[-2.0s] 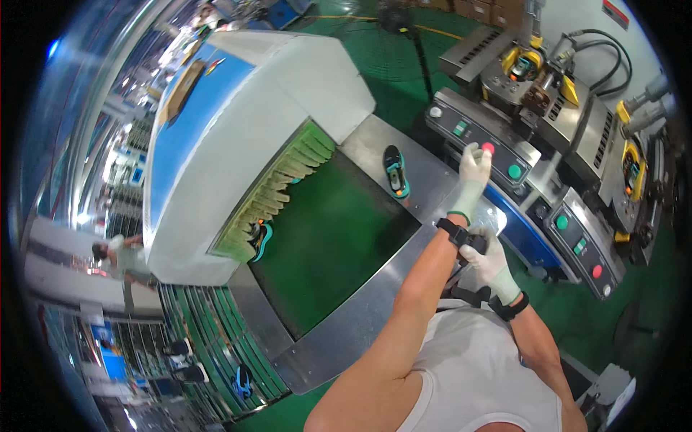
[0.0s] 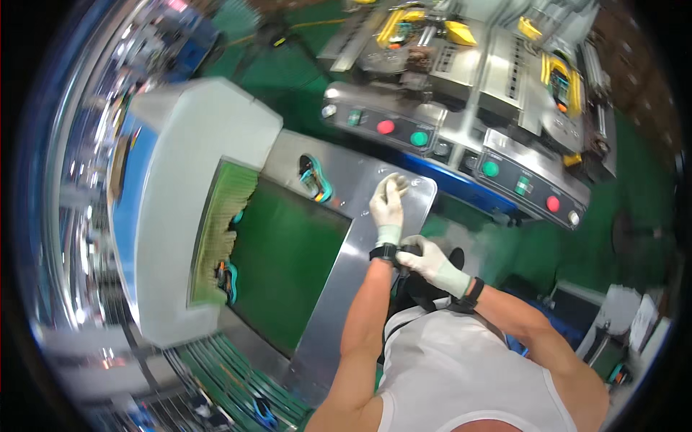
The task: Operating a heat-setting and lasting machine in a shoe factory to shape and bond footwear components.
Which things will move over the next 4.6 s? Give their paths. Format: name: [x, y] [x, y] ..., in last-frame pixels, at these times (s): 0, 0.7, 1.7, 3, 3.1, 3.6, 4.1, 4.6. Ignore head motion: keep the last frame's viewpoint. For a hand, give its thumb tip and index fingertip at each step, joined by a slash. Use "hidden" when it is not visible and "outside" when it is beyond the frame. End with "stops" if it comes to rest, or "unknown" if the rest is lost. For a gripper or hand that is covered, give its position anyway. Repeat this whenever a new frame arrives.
black and teal sneaker: [560, 89] [560, 89] [560, 89] [560, 89] [562, 93] [558, 90] [471, 178] [399, 200]
black and teal sneaker: [227, 281] [227, 281] [263, 289] [593, 226] [608, 232] [612, 211] [560, 87] [570, 103]
left hand: [386, 179]/[391, 172] [294, 277]/[294, 276] [267, 300]/[261, 299] [563, 100]/[567, 89] [557, 90]/[561, 78] [554, 74]/[559, 71] [447, 166]/[466, 159] [390, 215]/[394, 202]
right hand: [397, 256]/[400, 246] [453, 247]/[460, 232] [225, 300]/[217, 298] [590, 243]/[573, 226] [600, 253]/[585, 235] [597, 232]/[591, 220] [562, 85]/[563, 87] [557, 91]/[560, 96]

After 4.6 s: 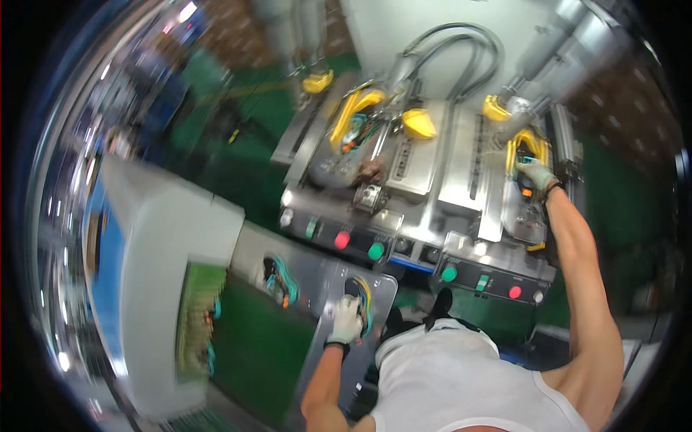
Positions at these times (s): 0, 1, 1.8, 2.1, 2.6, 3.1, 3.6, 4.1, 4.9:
black and teal sneaker: [355, 130] [355, 130] [355, 130] [355, 130] [355, 130] [344, 137] [308, 219] [322, 321] [327, 314]
black and teal sneaker: [527, 171] hidden hidden [533, 140] [533, 140] [533, 140] [533, 140] [533, 140] hidden
black and teal sneaker: [215, 310] [216, 322] [300, 342] [323, 339] [386, 256] [461, 243] [366, 165] [370, 135] [327, 141]
left hand: [353, 319]/[355, 306] [218, 310]/[206, 307] [288, 347]/[279, 347] [301, 357]/[296, 342] [338, 185]/[332, 161] [348, 132]/[333, 124] [302, 237]/[289, 222] [332, 331]/[322, 329] [344, 324]/[325, 323]
right hand: [512, 162]/[515, 164] [478, 320]/[485, 295] [417, 308]/[422, 294] [333, 334]/[332, 327] [427, 258]/[399, 242] [485, 250]/[469, 225] [374, 156]/[369, 152] [355, 130]/[367, 124] [366, 249]/[353, 219]

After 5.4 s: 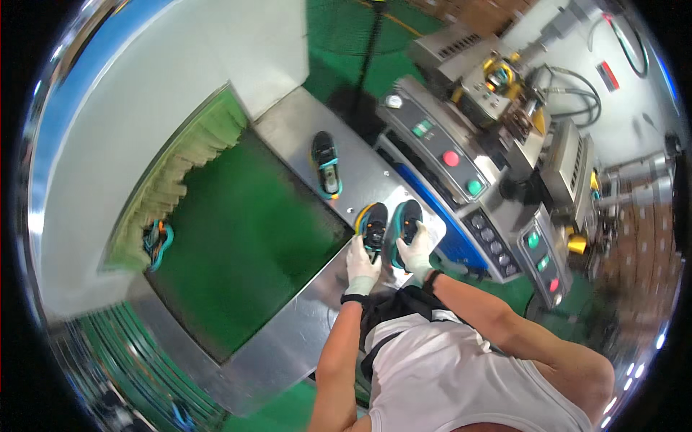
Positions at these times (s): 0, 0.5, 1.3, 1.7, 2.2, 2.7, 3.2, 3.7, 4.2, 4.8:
black and teal sneaker: [405, 230] [470, 277] outside outside outside stops
black and teal sneaker: [372, 230] [456, 256] [541, 401] [548, 405] stops
black and teal sneaker: [158, 243] [158, 243] [158, 243] [158, 243] [158, 243] [158, 243] [163, 246] [203, 270] [406, 265] [555, 282]
left hand: [379, 254]/[362, 234] [436, 275]/[431, 257] [534, 394]/[545, 385] [529, 392]/[541, 385] [408, 279]/[406, 265] [239, 277]/[226, 275] [154, 252]/[148, 253] [196, 277]/[194, 275] [407, 259]/[405, 249] [561, 225]/[571, 215]
right hand: [402, 238]/[421, 219] [468, 282]/[475, 279] outside outside [507, 314]/[507, 305] [468, 315]/[467, 316] [481, 300]/[481, 301] [391, 275]/[394, 262] [399, 278]/[408, 253] [553, 293]/[544, 276]

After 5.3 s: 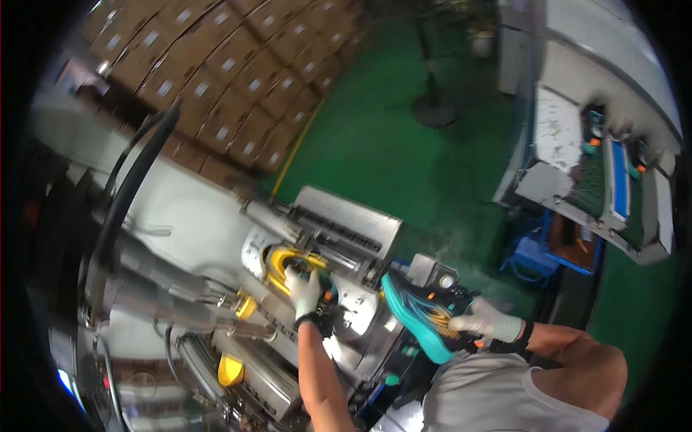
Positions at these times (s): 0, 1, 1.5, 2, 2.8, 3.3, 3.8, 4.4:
black and teal sneaker: [314, 283] [390, 430] [416, 422] [405, 422] [413, 428] stops
black and teal sneaker: [430, 315] [300, 280] [296, 288] [274, 276] stops
left hand: [314, 272]/[291, 265] outside [428, 421]/[410, 428] [423, 415]/[406, 424] outside outside outside [266, 419]/[247, 413]
right hand: [448, 324]/[435, 307] [301, 276]/[304, 262] [304, 290]/[305, 266] [421, 368]/[390, 369] [472, 311]/[457, 305] [470, 354]/[467, 343] outside [343, 429]/[329, 415]

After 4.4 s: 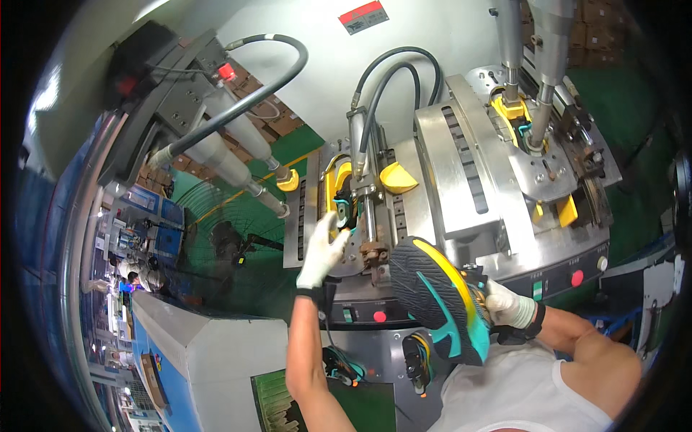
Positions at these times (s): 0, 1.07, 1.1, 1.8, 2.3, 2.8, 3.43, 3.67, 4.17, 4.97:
black and teal sneaker: [417, 363] [417, 363] [417, 363] [417, 363] [417, 363] [417, 363] [417, 363] [413, 358] [468, 362] hidden
black and teal sneaker: [346, 205] [355, 336] [362, 343] [402, 379] [405, 377] [397, 376] [398, 372] [397, 372] [442, 359] hidden
black and teal sneaker: [443, 300] [329, 238] [328, 235] [340, 205] [353, 204] [335, 218] [335, 218] [335, 218] hidden hidden
left hand: [347, 235]/[332, 214] [353, 347]/[337, 338] [363, 356]/[346, 349] [419, 381]/[397, 382] [423, 383]/[401, 384] [415, 380]/[396, 380] [427, 371]/[401, 373] [424, 376]/[402, 374] [446, 369]/[438, 360] unknown
right hand: [484, 303]/[448, 282] [354, 228]/[352, 224] [344, 217]/[345, 215] [343, 178]/[346, 176] [347, 189]/[359, 179] [317, 194]/[324, 184] [430, 326]/[414, 303] [421, 364]/[422, 341] [472, 364]/[482, 340] unknown

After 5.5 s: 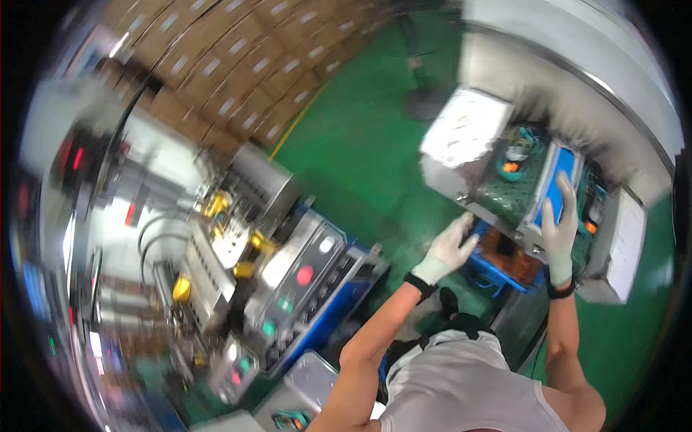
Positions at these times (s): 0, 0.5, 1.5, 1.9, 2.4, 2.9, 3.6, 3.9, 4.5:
black and teal sneaker: [227, 220] [227, 220] [227, 220] [227, 220] [227, 220] [254, 222] [235, 311] [294, 380] [315, 385]
black and teal sneaker: outside outside outside outside [285, 338] [312, 262] [238, 229] [255, 215] [258, 217]
left hand: [471, 243]/[462, 219] outside outside [329, 428]/[330, 426] [241, 327]/[224, 315] [252, 223]/[246, 213] [240, 336]/[235, 318] [303, 391]/[298, 379] [331, 398]/[318, 396]
right hand: [543, 205]/[552, 184] [398, 323]/[395, 308] [367, 348]/[368, 340] [342, 423]/[327, 413] [311, 330]/[310, 325] [340, 277]/[341, 263] [244, 222]/[248, 222] [253, 215]/[257, 209] [258, 216]/[260, 200]

